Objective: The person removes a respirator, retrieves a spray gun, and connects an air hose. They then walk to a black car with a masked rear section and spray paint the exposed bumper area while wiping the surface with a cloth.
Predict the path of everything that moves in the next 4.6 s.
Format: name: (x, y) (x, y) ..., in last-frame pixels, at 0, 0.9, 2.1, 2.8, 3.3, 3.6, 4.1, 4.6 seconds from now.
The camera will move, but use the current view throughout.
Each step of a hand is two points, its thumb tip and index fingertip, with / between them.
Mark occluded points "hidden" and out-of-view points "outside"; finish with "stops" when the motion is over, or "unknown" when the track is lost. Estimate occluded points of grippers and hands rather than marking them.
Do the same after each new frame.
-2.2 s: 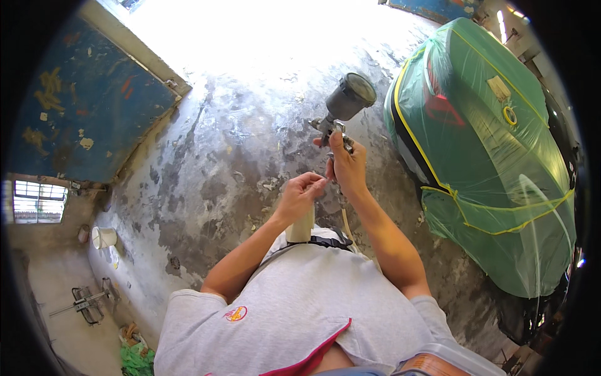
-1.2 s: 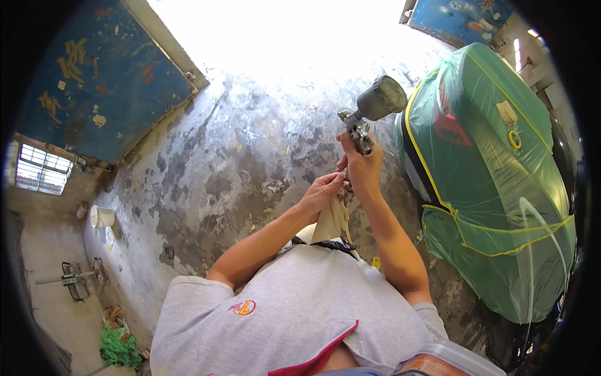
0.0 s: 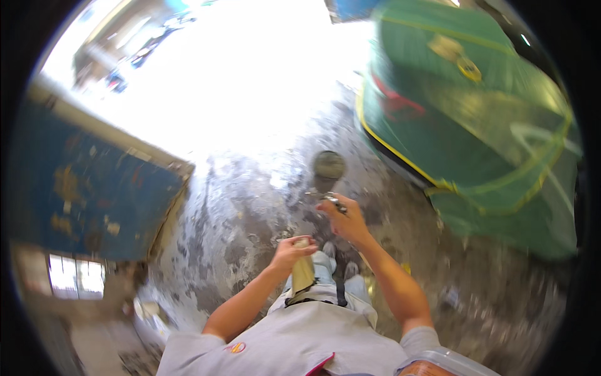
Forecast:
metal paint spray gun: (329, 186) (356, 180) (426, 221) (427, 221) (424, 218) (424, 216) (434, 224) (432, 225)
pale yellow wiping cloth: (302, 271) (363, 239) (367, 166) (372, 143) (360, 131) (365, 138) (380, 150) (421, 163)
thin beige air hose: hidden (390, 205) (399, 230) (392, 228) (393, 227) (394, 226) (405, 227) (411, 234)
left hand: (315, 247)/(314, 240) (370, 220)/(369, 215) (364, 168)/(361, 164) (391, 140)/(375, 135) (370, 122)/(361, 117) (378, 132)/(366, 125) (401, 152)/(383, 143) (421, 183)/(432, 177)
right hand: (322, 203)/(321, 206) (352, 191)/(353, 189) (415, 220)/(417, 217) (416, 220)/(422, 220) (413, 217)/(420, 215) (414, 216)/(420, 214) (424, 223)/(428, 222) (428, 228)/(424, 223)

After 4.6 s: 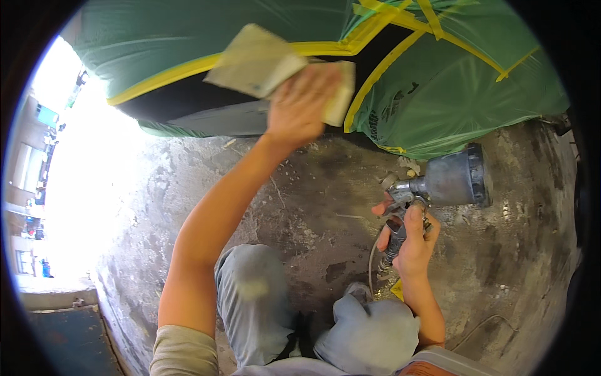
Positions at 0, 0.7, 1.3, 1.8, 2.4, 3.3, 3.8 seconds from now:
metal paint spray gun: (419, 191) (436, 196) (438, 57) (439, 50) (445, 55) (451, 54) (465, 61)
pale yellow wiping cloth: (272, 68) (293, 96) (274, 166) (299, 150) (378, 117) (347, 113) (349, 110)
thin beige air hose: (372, 261) (404, 288) (421, 238) (409, 243) (411, 236) (421, 230) (431, 240)
left hand: (313, 112)/(325, 75) (350, 107)/(321, 76) (302, 143)/(298, 127) (310, 137)/(312, 140) (385, 62)/(385, 78) (394, 36)/(398, 64) (405, 42)/(405, 74)
right hand: (414, 209)/(389, 200) (428, 208)/(407, 196) (436, 73)/(403, 80) (439, 57)/(409, 68) (439, 66)/(415, 75) (449, 67)/(423, 78) (465, 75)/(437, 92)

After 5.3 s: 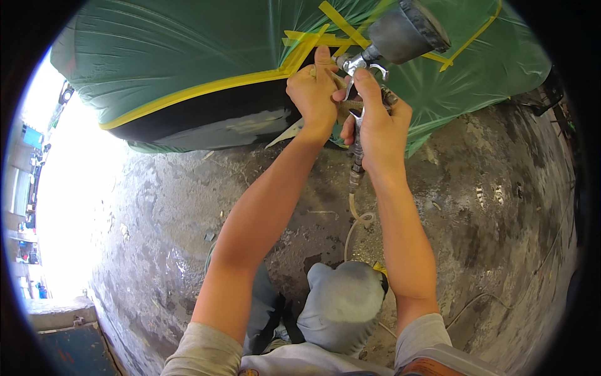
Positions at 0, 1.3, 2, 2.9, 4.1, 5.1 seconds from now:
metal paint spray gun: (366, 61) (375, 67) (373, 86) (384, 94) (379, 87) (362, 121)
pale yellow wiping cloth: (291, 132) (286, 135) (281, 128) (289, 124) (326, 131) (261, 185)
thin beige air hose: (359, 220) (359, 226) (355, 218) (362, 224) (367, 226) (353, 237)
left hand: (324, 47)/(335, 76) (333, 48)/(335, 80) (319, 51)/(324, 77) (334, 48)/(333, 69) (316, 71)/(314, 111) (267, 150)/(264, 167)
right hand: (361, 72)/(345, 86) (367, 81)/(351, 95) (368, 101)/(348, 108) (379, 112)/(357, 115) (374, 105)/(353, 112) (357, 136)/(342, 140)

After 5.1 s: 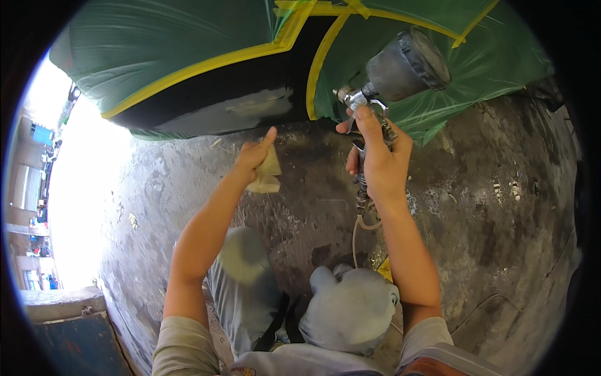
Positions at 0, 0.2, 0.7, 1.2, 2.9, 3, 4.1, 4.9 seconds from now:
metal paint spray gun: (368, 95) (353, 105) (315, 112) (276, 123) (286, 141) (284, 141) (358, 156) (338, 170)
pale yellow wiping cloth: (267, 171) (248, 187) (242, 202) (215, 194) (155, 125) (164, 129) (212, 133) (268, 124)
thin beige air hose: (359, 226) (345, 229) (297, 239) (266, 240) (252, 240) (252, 239) (322, 228) (346, 252)
left hand: (273, 134)/(270, 153) (251, 159)/(254, 164) (226, 171)/(232, 187) (209, 189)/(211, 191) (164, 98)/(144, 114) (202, 92)/(168, 105) (218, 143)/(242, 126) (273, 136)/(283, 125)
right hand: (363, 110)/(348, 117) (349, 121)/(337, 126) (310, 126)/(314, 134) (265, 147)/(291, 142) (269, 165)/(291, 141) (268, 166)/(290, 142) (353, 169)/(341, 169) (334, 183)/(324, 184)

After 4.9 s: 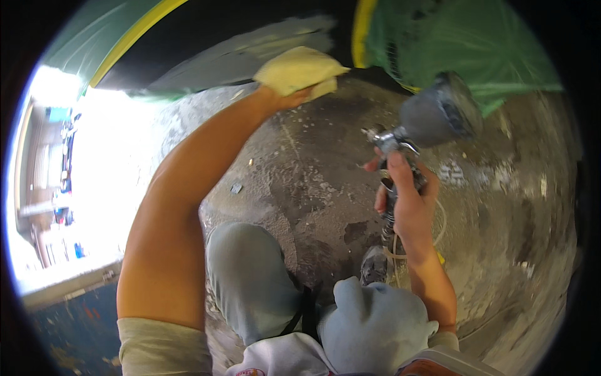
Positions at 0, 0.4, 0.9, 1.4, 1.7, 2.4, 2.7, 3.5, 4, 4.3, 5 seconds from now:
metal paint spray gun: (401, 138) (324, 121) (120, 132) (128, 170) (141, 169) (163, 157) (170, 141) (141, 163) (136, 166) (135, 167) (139, 174)
pale yellow wiping cloth: (300, 70) (196, 89) (262, 186) (218, 186) (205, 203) (220, 225) (222, 225) (171, 197) (175, 206) (175, 206) (135, 243)
thin beige air hose: (398, 256) (340, 232) (144, 212) (172, 254) (204, 240) (224, 241) (213, 234) (180, 243) (180, 250) (180, 249) (175, 249)
left hand: (306, 86)/(319, 72) (211, 102)/(231, 88) (257, 188)/(264, 184) (230, 189)/(232, 191) (203, 205)/(202, 210) (243, 210)/(240, 210) (233, 205)/(226, 202) (198, 215)/(193, 211) (194, 220)/(190, 216) (195, 220)/(188, 216) (140, 227)/(141, 230)
right hand: (395, 156)/(378, 154) (318, 137)/(315, 145) (116, 148)/(136, 159) (130, 173)/(141, 187) (143, 184)/(159, 192) (164, 188)/(174, 183) (168, 168)/(176, 163) (143, 188)/(149, 183) (139, 190)/(147, 185) (139, 193)/(147, 188) (141, 199)/(153, 195)

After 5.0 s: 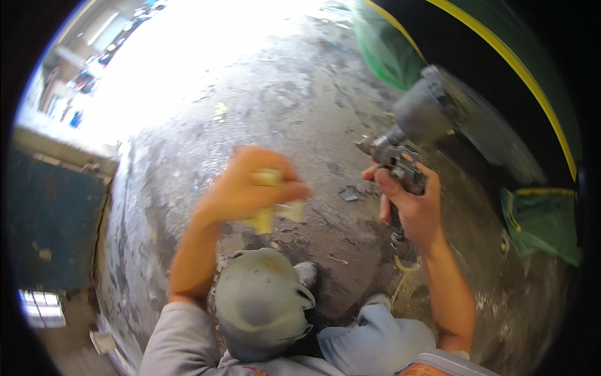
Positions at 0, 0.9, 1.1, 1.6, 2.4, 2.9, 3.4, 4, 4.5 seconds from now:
metal paint spray gun: (396, 141) (375, 161) (366, 151) (368, 116) (485, 219) (487, 207) (493, 205) (494, 197) (485, 182)
pale yellow wiping cloth: (269, 202) (166, 85) (151, 138) (286, 206) (384, 262) (403, 247) (396, 246) (374, 265) (366, 272)
thin beige air hose: (406, 270) (389, 272) (387, 275) (382, 264) (426, 287) (431, 275) (428, 267) (422, 264) (421, 264)
left hand: (308, 190)/(296, 191) (224, 281)/(214, 271) (214, 312)/(188, 298) (344, 233)/(333, 229) (432, 268)/(426, 264) (436, 252)/(433, 250) (437, 242)/(429, 239) (412, 275)/(393, 267) (396, 297)/(384, 277)
right hand: (377, 170)/(376, 173) (355, 193)/(356, 194) (348, 185)/(350, 182) (346, 147)/(347, 145) (468, 225)/(463, 220) (471, 209)/(467, 207) (476, 205)/(473, 204) (476, 193)/(474, 194) (467, 184)/(466, 185)

